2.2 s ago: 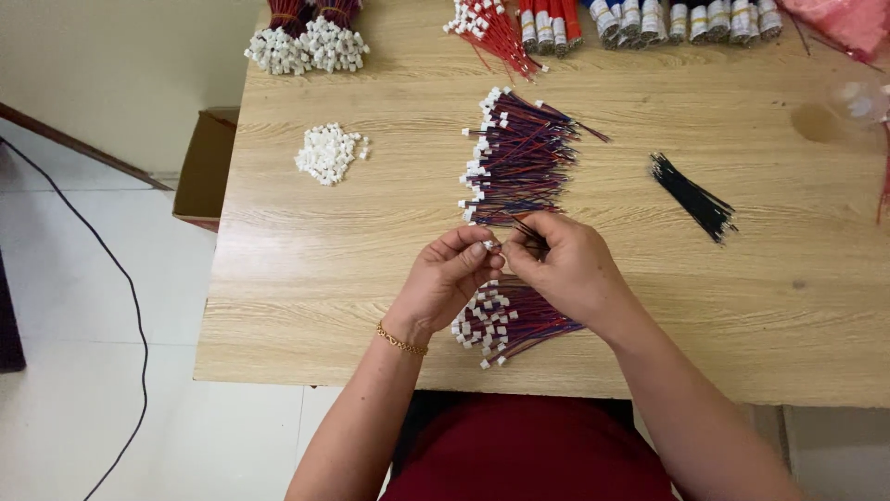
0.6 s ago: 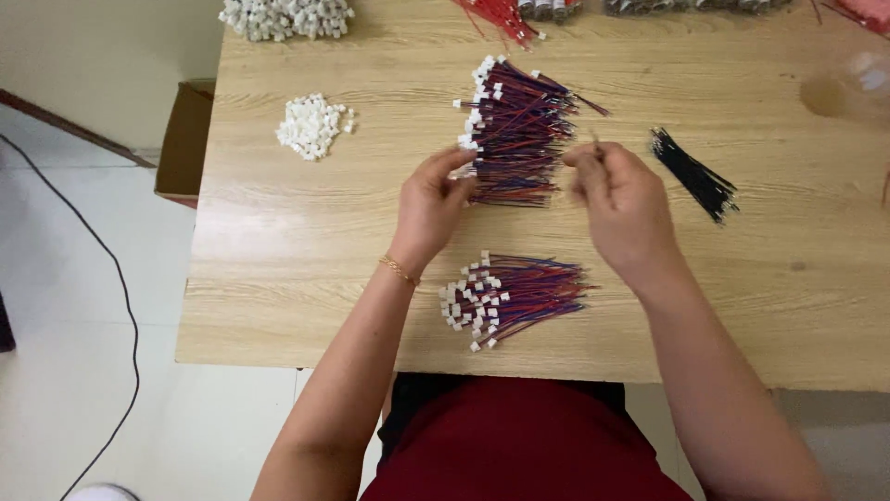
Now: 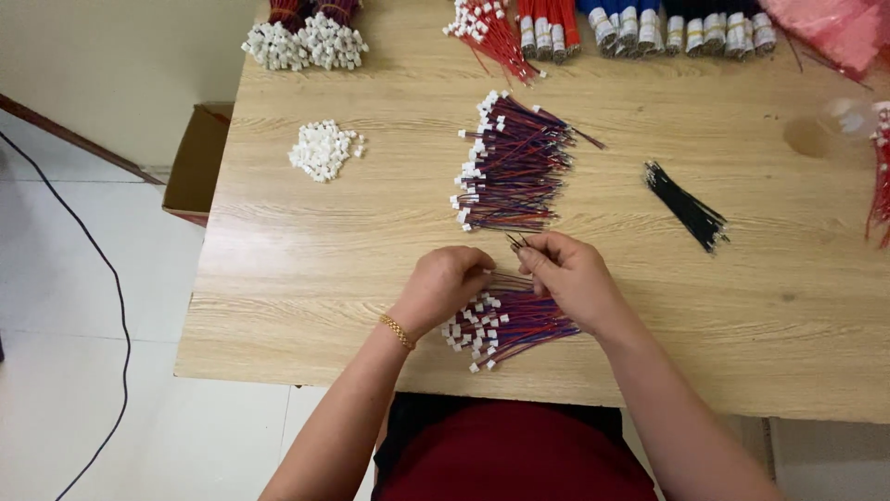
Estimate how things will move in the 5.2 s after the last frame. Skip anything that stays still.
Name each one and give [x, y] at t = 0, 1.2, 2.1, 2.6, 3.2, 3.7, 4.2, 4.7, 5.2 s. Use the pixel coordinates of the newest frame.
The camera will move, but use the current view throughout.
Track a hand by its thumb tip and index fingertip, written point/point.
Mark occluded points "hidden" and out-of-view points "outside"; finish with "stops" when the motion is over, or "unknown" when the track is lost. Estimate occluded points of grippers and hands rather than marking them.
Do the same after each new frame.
red-blue wire lead with white connector: [509, 276] [501, 242] [502, 246] [501, 235] [494, 234] [494, 234] hidden hidden hidden
red-blue wire lead with white connector: hidden hidden hidden hidden [509, 283] [504, 263] [503, 249] stops
left hand: [488, 281]/[490, 268] [483, 242]/[488, 229] [494, 247]/[498, 235] [489, 238]/[494, 225] [490, 287]/[489, 277] [487, 274]/[493, 258] [495, 250]/[493, 240] stops
right hand: [524, 251]/[520, 250] [507, 242]/[513, 236] [504, 244]/[511, 240] [508, 233]/[508, 232] [534, 238]/[527, 240] [524, 249]/[522, 245] [522, 254]/[513, 246] [515, 244]/[517, 240] [506, 249]/[511, 245]

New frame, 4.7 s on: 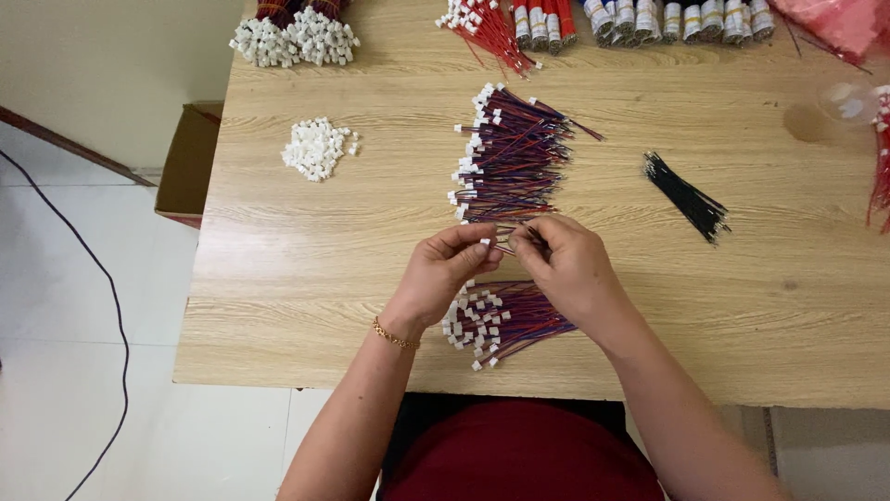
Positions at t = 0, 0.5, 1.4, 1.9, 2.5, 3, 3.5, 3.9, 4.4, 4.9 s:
small bunch of black wires: [535, 239] [532, 241] [561, 205] [529, 250] [532, 252] [537, 239] [532, 240] [525, 244] [523, 245] [560, 211]
red-blue wire lead with white connector: hidden hidden [507, 283] [502, 281] [499, 252] [499, 241] [498, 245] [498, 246] [500, 249] [500, 237]
left hand: [486, 248]/[492, 231] [489, 248]/[493, 232] [476, 237]/[482, 208] [462, 291]/[460, 280] [486, 251]/[488, 243] [479, 240]/[486, 229] [484, 245]/[490, 233] [482, 245]/[488, 234] [494, 252]/[499, 242] [476, 267]/[483, 242]
right hand: [516, 239]/[517, 235] [507, 245]/[512, 240] [554, 204]/[547, 206] [513, 251]/[513, 247] [510, 249]/[505, 244] [511, 242]/[513, 237] [507, 244]/[513, 243] [501, 245]/[507, 245] [504, 246]/[506, 243] [556, 214]/[553, 212]

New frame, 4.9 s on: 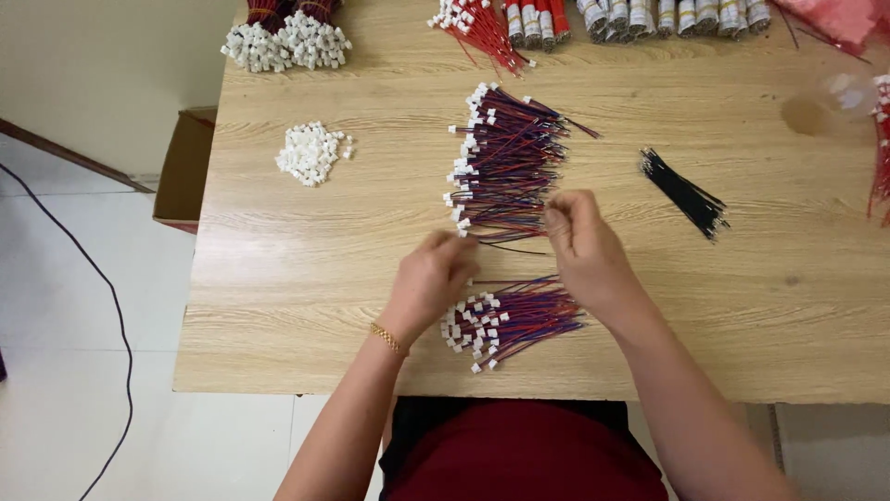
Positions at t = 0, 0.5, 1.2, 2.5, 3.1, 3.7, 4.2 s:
small bunch of black wires: [553, 212] [530, 242] [529, 243] [540, 215] [539, 254] [531, 247] [524, 248]
red-blue wire lead with white connector: [501, 281] [501, 273] [498, 245] [499, 238] [493, 241] hidden hidden
red-blue wire lead with white connector: hidden hidden hidden hidden [515, 290] [496, 243] [494, 247]
left hand: [472, 269]/[478, 244] [477, 275]/[478, 261] [487, 245]/[494, 236] [478, 231]/[483, 214] [502, 301]/[501, 292] [477, 245]/[482, 231] [477, 247]/[484, 239]
right hand: [550, 215]/[547, 213] [514, 242]/[511, 242] [508, 247]/[506, 239] [540, 217]/[527, 210] [523, 254]/[520, 248] [509, 244]/[506, 235] [509, 247]/[510, 253]

